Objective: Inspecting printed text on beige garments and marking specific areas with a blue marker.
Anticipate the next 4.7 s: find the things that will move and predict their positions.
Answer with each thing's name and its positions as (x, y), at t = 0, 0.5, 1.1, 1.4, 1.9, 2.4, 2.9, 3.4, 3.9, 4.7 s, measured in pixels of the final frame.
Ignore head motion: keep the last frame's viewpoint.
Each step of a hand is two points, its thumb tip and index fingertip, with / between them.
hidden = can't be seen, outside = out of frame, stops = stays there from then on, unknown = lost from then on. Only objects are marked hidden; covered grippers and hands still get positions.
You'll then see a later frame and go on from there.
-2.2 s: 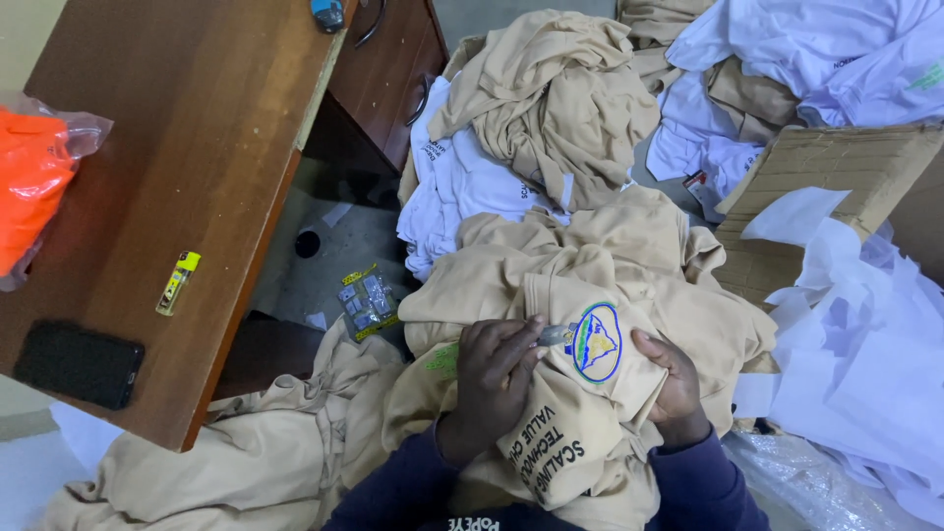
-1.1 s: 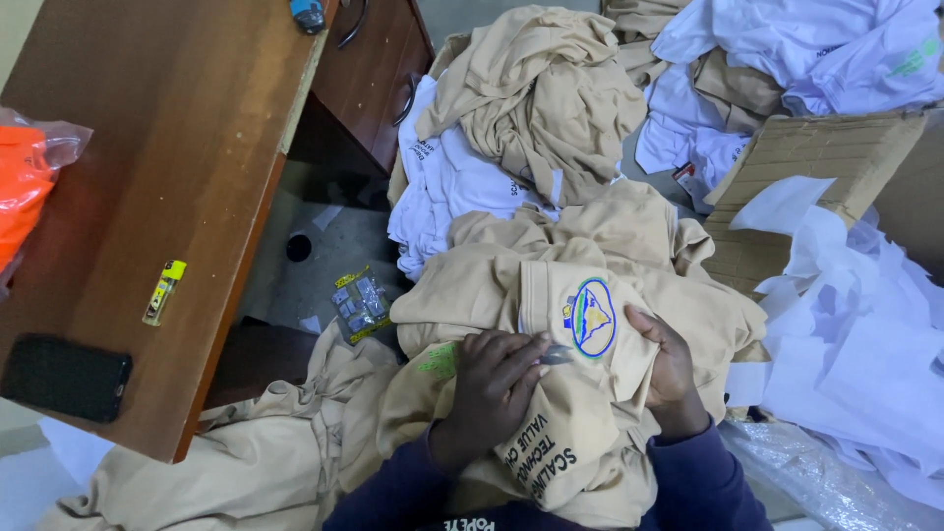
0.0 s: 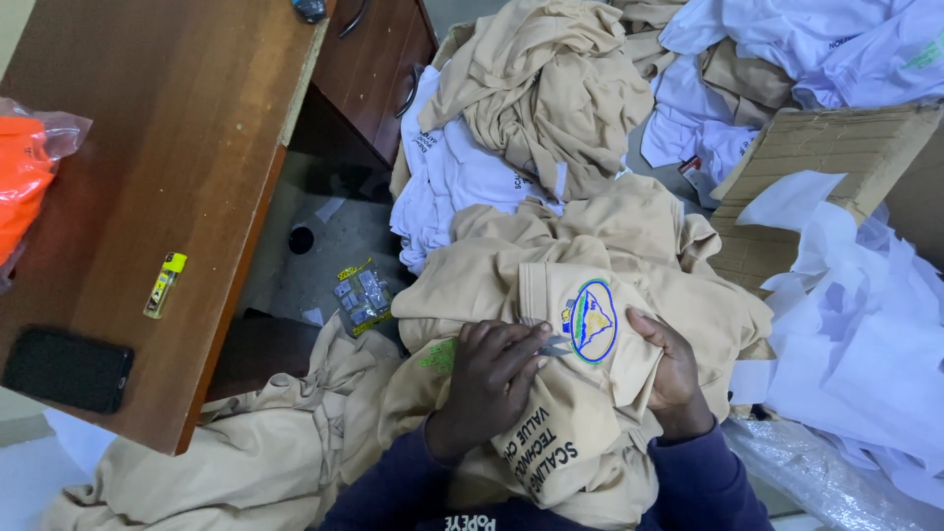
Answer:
pink-handled thread snips: (553, 347) (554, 344) (554, 340) (513, 337) (479, 362) (553, 409) (440, 273) (356, 171) (515, 361) hidden
beige embroidered shirt: (575, 386) (573, 391) (574, 388) (569, 380) (581, 393) (562, 340) (590, 284) (593, 306) (650, 255) (650, 255)
beige embroidered shirt: (540, 86) (540, 86) (540, 86) (540, 86) (540, 86) (540, 86) (549, 78) (507, 79) (476, 410) (462, 514)
left hand: (539, 356)/(549, 328) (547, 349)/(555, 335) (544, 348)/(556, 327) (506, 347)/(526, 321) (534, 380)/(553, 359) (577, 438)/(605, 449) (558, 168)/(556, 163) (388, 158)/(400, 159) (554, 369)/(574, 369) (451, 448)/(473, 434)
right hand: (630, 315)/(594, 306) (628, 316)/(595, 307) (625, 326)/(603, 310) (631, 365)/(642, 294) (666, 388)/(695, 335) (595, 338)/(579, 304) (542, 312)/(539, 277) (547, 318)/(540, 287) (610, 413)/(579, 386) (657, 412)/(633, 374)

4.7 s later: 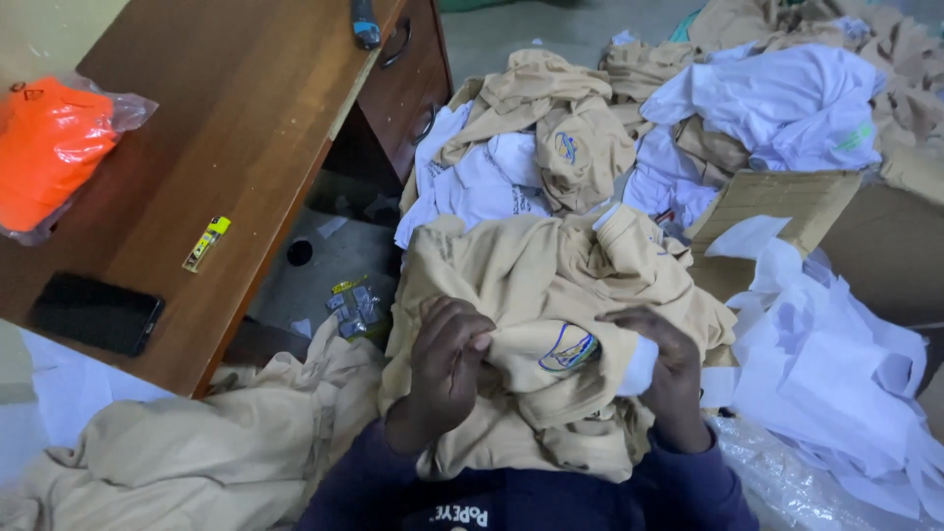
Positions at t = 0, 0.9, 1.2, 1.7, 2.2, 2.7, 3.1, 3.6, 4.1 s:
pink-handled thread snips: hidden (458, 318) (557, 329) (575, 351) (585, 351) (593, 351) (577, 344) (586, 355) (596, 360)
beige embroidered shirt: (516, 324) (529, 316) (517, 304) (543, 289) (548, 284) stops
left hand: (489, 329)/(503, 330) (455, 310)/(469, 290) (567, 358)/(562, 312) (578, 366)/(586, 330) (584, 365)/(593, 334) (573, 370)/(602, 344) (573, 353)/(586, 323) (576, 361)/(593, 335) (594, 378)/(600, 331)
right hand: (643, 341)/(623, 321) (614, 354)/(606, 318) (573, 380)/(595, 331) (617, 330)/(600, 308) (617, 331)/(598, 309) (619, 334)/(601, 312) (606, 347)/(601, 320) (617, 342)/(604, 322) (621, 336)/(603, 318)

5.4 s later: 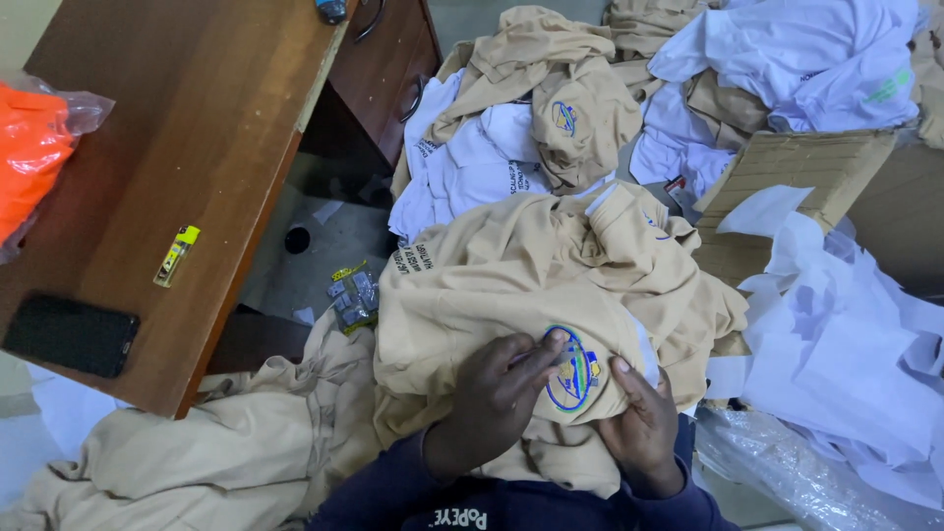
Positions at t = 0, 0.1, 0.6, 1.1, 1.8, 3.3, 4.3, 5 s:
pink-handled thread snips: (561, 358) (558, 360) (554, 359) (556, 356) (558, 369) (560, 380) (563, 394) (565, 392)
left hand: (551, 368)/(562, 338) (551, 367)/(562, 338) (551, 368)/(564, 339) (545, 360)/(567, 345) (548, 379)/(558, 343) (542, 388)/(553, 362) (557, 406)/(563, 375) (554, 402)/(565, 380)
right hand: (583, 397)/(619, 364) (584, 402)/(620, 368) (583, 402)/(621, 368) (588, 397)/(621, 370) (591, 396)/(630, 350) (583, 387)/(612, 351) (604, 345)/(599, 371) (597, 356)/(589, 363)

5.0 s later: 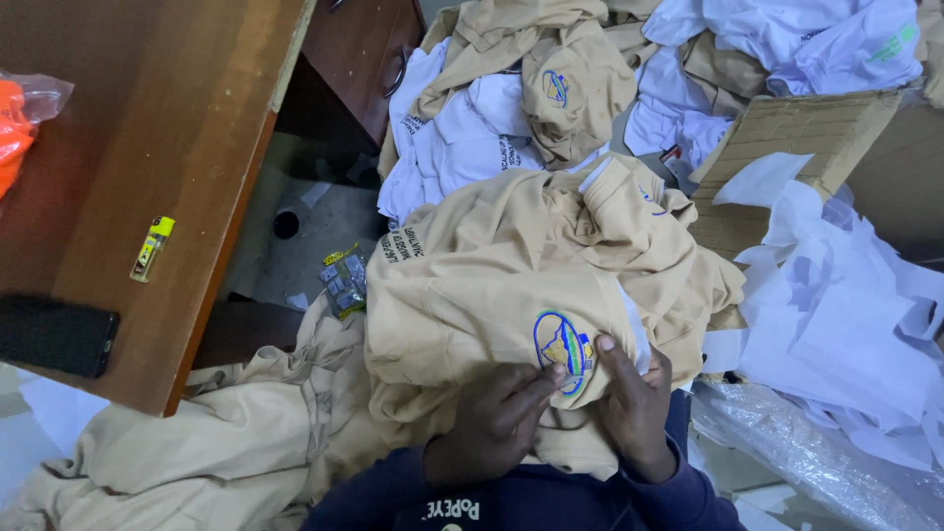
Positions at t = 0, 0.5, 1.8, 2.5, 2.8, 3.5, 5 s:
pink-handled thread snips: (562, 381) hidden hidden (577, 429) (592, 407) outside (614, 371)
beige embroidered shirt: (499, 295) (501, 311) (523, 328) (545, 302) (551, 310) (538, 353) (580, 287)
left hand: (551, 391)/(562, 369) (525, 433)/(559, 425) (415, 293)/(425, 295) (582, 442)/(613, 408) (541, 439)/(571, 413) outside/(564, 517) (603, 405)/(643, 398)
right hand: (595, 342)/(586, 350) (604, 366)/(590, 352) (690, 256)/(666, 238) (725, 124)/(725, 129) (739, 319)/(719, 325) (659, 395)/(583, 342) (678, 308)/(644, 307)

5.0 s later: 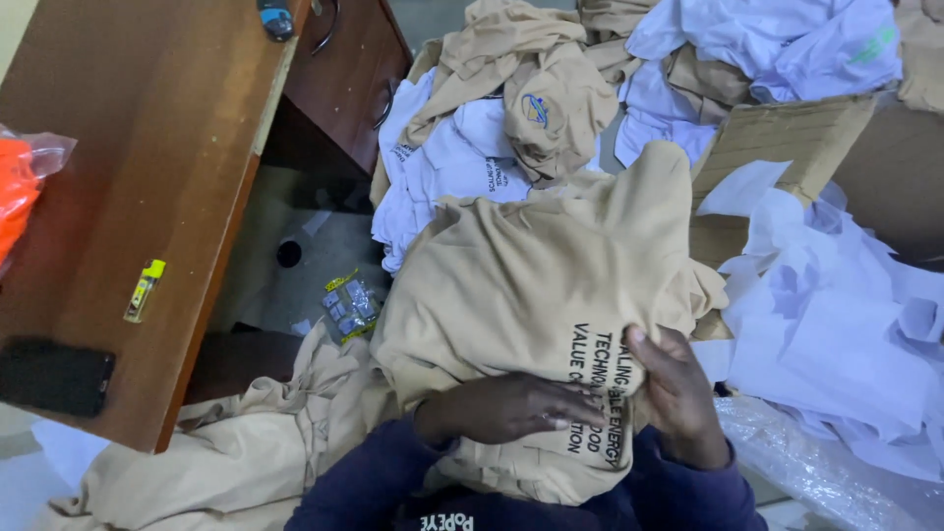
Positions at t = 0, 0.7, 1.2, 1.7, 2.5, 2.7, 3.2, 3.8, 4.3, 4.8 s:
pink-handled thread snips: (578, 391) (571, 357) (575, 356) (572, 360) (563, 353) (553, 348) (533, 332) stops
beige embroidered shirt: (538, 310) (536, 304) (532, 300) (532, 303) (527, 302) (522, 302) stops
left hand: (568, 425)/(607, 417) (563, 370)/(563, 330) (570, 376)/(562, 334) (566, 375)/(559, 342) (548, 368)/(558, 339) (549, 362)/(548, 327) (523, 349)/(545, 319) (527, 349)/(539, 320) (528, 348)/(540, 319) (534, 334)/(542, 320)
right hand: (632, 327)/(601, 326) (614, 328)/(597, 363) (612, 338)/(590, 333) (612, 342)/(591, 336) (615, 341)/(595, 323) (618, 343)/(596, 339) (618, 347)/(598, 333) (625, 337)/(607, 309) (624, 340)/(613, 305) (613, 336)/(587, 315)

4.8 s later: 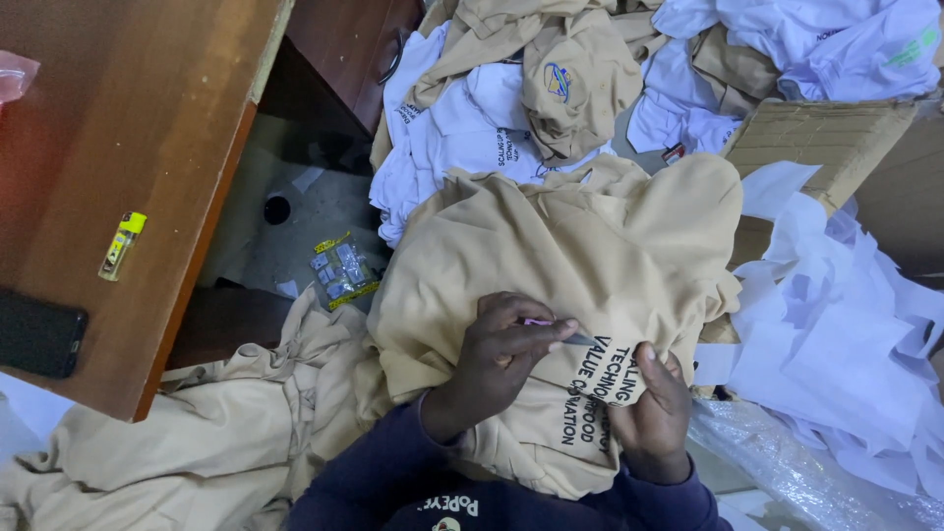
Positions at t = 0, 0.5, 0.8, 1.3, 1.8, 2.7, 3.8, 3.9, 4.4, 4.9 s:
left hand: (557, 335)/(571, 323) (554, 337)/(572, 321) (556, 339)/(576, 324) (550, 361)/(566, 335) (542, 343)/(560, 320) (547, 333)/(564, 324) (567, 365)/(589, 336) (570, 365)/(590, 337) stops
right hand: (641, 343)/(612, 316) (640, 346)/(613, 322) (640, 343)/(598, 344) (620, 326)/(606, 310) (618, 308)/(595, 294) (611, 322)/(593, 298) (633, 313)/(619, 308) stops

